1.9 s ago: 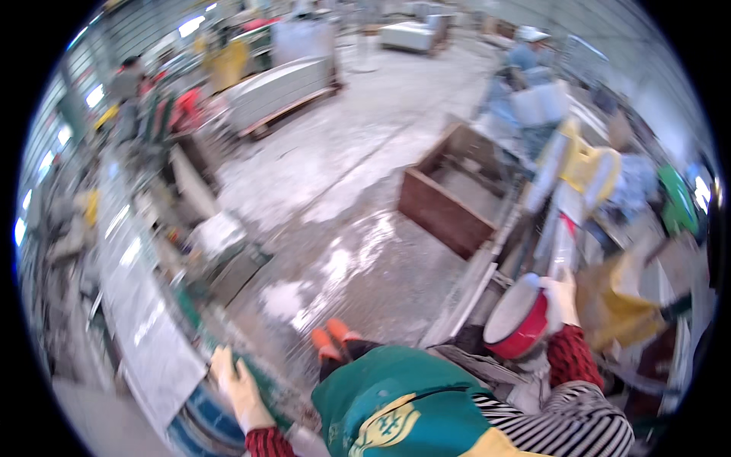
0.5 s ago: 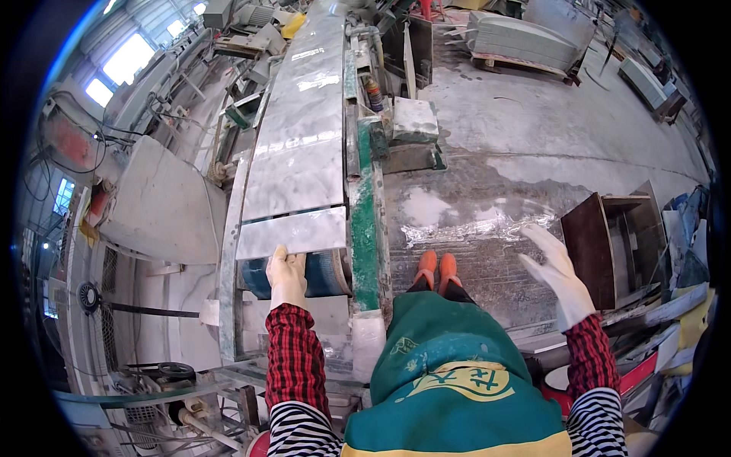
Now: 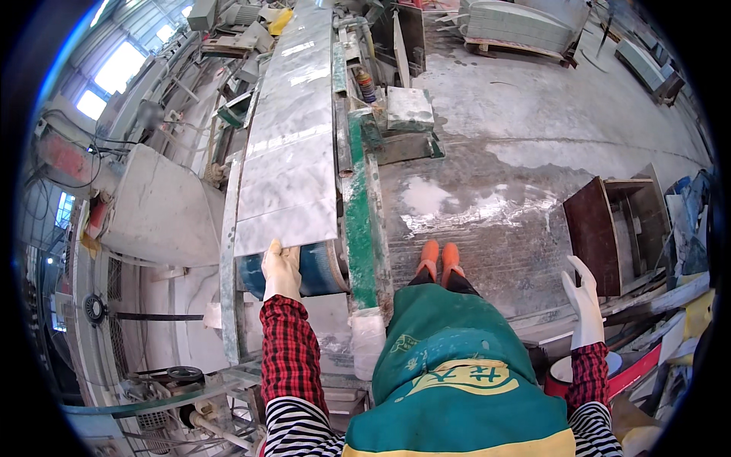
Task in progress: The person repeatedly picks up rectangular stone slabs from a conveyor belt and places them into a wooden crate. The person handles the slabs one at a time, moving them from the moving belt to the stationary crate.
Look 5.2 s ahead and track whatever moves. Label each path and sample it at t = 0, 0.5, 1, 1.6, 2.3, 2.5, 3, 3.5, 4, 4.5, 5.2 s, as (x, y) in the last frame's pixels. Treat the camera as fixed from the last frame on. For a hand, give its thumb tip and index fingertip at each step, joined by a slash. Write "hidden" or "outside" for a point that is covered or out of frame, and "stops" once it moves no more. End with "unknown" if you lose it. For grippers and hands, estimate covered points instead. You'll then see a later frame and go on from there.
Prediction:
right hand: (564, 276)/(570, 257) (555, 283)/(560, 268) (598, 302)/(605, 293) (638, 351)/(647, 353) (635, 357)/(645, 357) (633, 357)/(644, 358) (633, 359)/(641, 361) (630, 362)/(638, 364) (625, 364)/(635, 365) (622, 367)/(634, 367) (617, 368)/(629, 370)

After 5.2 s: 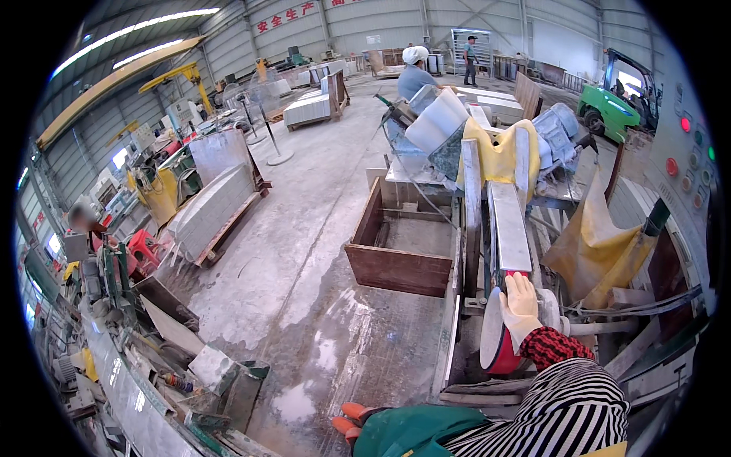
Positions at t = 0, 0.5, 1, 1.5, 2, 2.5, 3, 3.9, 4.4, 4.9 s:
rectangular grey stone slab: (508, 226) (508, 226) (508, 226) (508, 226) (508, 226) (508, 226) (508, 226) (508, 226) (489, 263) (240, 389)
left hand: outside outside outside outside/(257, 455) outside outside outside outside outside (266, 446)/(257, 433)
right hand: (504, 295)/(510, 280) (504, 300)/(510, 285) (504, 306)/(510, 290) (511, 307)/(512, 293) (517, 280)/(522, 267) (505, 268)/(513, 256) (510, 273)/(518, 259) (509, 288)/(525, 258) (501, 260)/(502, 243) (322, 392)/(286, 371)

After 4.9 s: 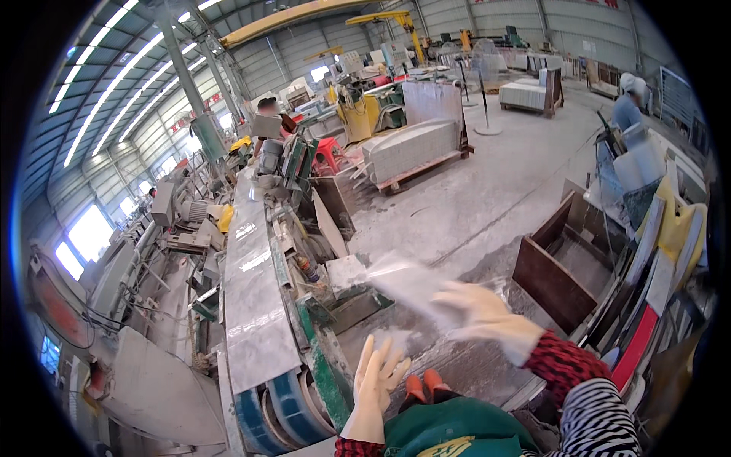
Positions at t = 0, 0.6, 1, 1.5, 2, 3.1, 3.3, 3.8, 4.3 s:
rectangular grey stone slab: (416, 290) (269, 404) (270, 400) (266, 392) (266, 388) hidden hidden hidden (271, 376)
left hand: (371, 352)/(367, 339) (256, 421)/(267, 408) (256, 410)/(263, 402) (258, 396)/(266, 391) (256, 396)/(263, 391) (385, 366)/(383, 364) (389, 367)/(386, 362) (366, 362)/(360, 353) (299, 380)/(286, 372)
right hand: (455, 337)/(442, 303) (449, 349)/(441, 330) (645, 335)/(651, 324) (647, 350)/(653, 342) (646, 352)/(651, 344) (622, 371)/(629, 363) (622, 373)/(630, 366) (638, 345)/(646, 337) (641, 333)/(649, 323)

